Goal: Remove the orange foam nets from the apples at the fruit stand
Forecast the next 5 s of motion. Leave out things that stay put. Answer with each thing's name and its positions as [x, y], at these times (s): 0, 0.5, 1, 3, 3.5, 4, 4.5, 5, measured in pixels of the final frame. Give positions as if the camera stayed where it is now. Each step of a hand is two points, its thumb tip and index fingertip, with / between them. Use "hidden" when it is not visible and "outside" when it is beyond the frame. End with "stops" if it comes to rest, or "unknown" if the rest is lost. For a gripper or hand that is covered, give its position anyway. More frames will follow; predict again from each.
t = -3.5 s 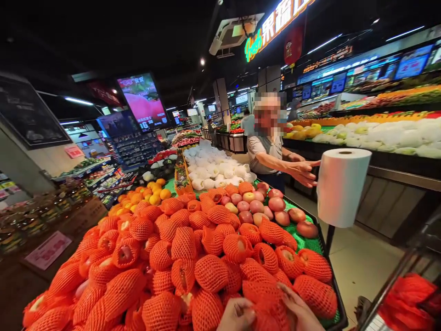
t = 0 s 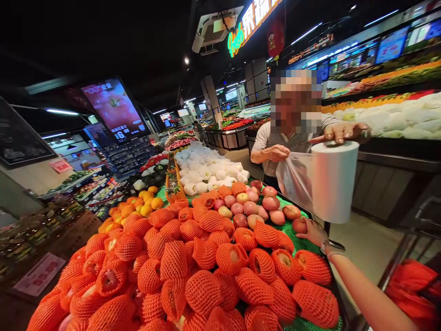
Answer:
red apple: hidden [309, 243] [261, 304] outside [217, 325] [225, 321] [242, 315] [254, 326]
orange foam net: hidden hidden [244, 330] outside outside [230, 316] [244, 311] [257, 322]

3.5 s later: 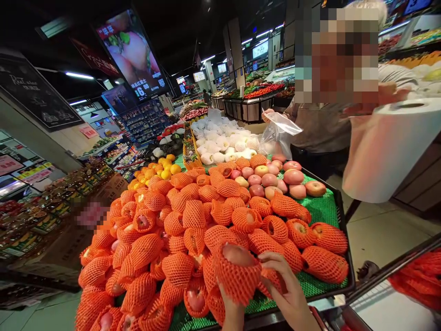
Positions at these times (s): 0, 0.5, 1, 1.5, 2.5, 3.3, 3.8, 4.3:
red apple: [238, 260] [244, 258] [255, 258] [266, 266] [258, 256] [279, 245] [273, 257] [246, 264]
orange foam net: [238, 278] [244, 258] [255, 258] [266, 266] [258, 256] [279, 245] [273, 257] [246, 264]
right hand: [265, 278]/[261, 273] [260, 270]/[247, 254] [271, 250]/[263, 249] [284, 243]/[272, 231] [290, 255]/[284, 247] [287, 262]/[293, 239] [285, 268]/[287, 244] [276, 276]/[270, 265]

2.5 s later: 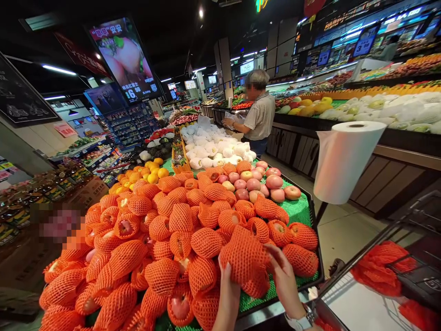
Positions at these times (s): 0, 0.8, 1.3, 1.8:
red apple: [243, 256] [260, 244] [255, 255] [231, 263]
orange foam net: [243, 256] [260, 244] [255, 255] [231, 263]
left hand: [225, 259]/[222, 247] [246, 261]/[250, 254] [257, 278]/[233, 248] [248, 280]/[238, 263]
right hand: [270, 252]/[266, 246] [268, 259]/[273, 237] [266, 264]/[268, 242] [258, 271]/[253, 262]

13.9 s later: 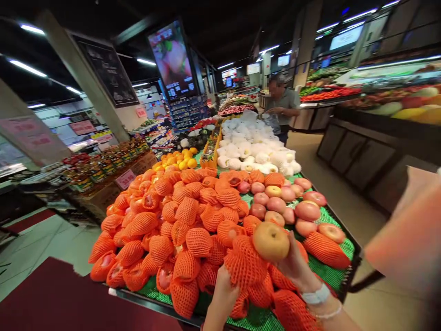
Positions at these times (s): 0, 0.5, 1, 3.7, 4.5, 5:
yellow-brown round fruit: hidden [304, 250] [288, 263] [241, 259] [249, 273] [260, 279]
orange foam net: [245, 263] [268, 269] [262, 271] [235, 274] [248, 276] [260, 280]
left hand: [240, 277]/[249, 272] [251, 287]/[257, 266] [255, 280]/[271, 271] unknown

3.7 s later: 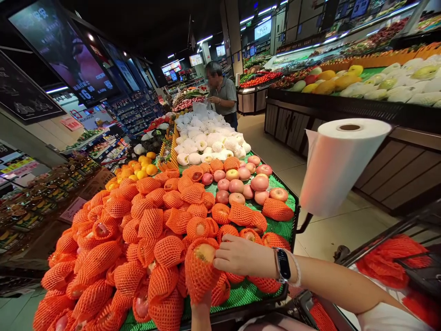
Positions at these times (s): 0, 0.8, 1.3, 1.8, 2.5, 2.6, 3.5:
yellow-brown round fruit: [204, 256] [216, 264] [227, 264] [233, 250] [225, 264] [226, 264] [235, 248]
orange foam net: [201, 274] [216, 268] [227, 265] [233, 251] [225, 265] [226, 265] [235, 249]
right hand: [218, 261]/[220, 265] [229, 284]/[201, 250] [246, 276]/[220, 259] [250, 255]/[229, 250] [231, 283]/[224, 246] [233, 272]/[227, 245] [244, 249]/[242, 231]

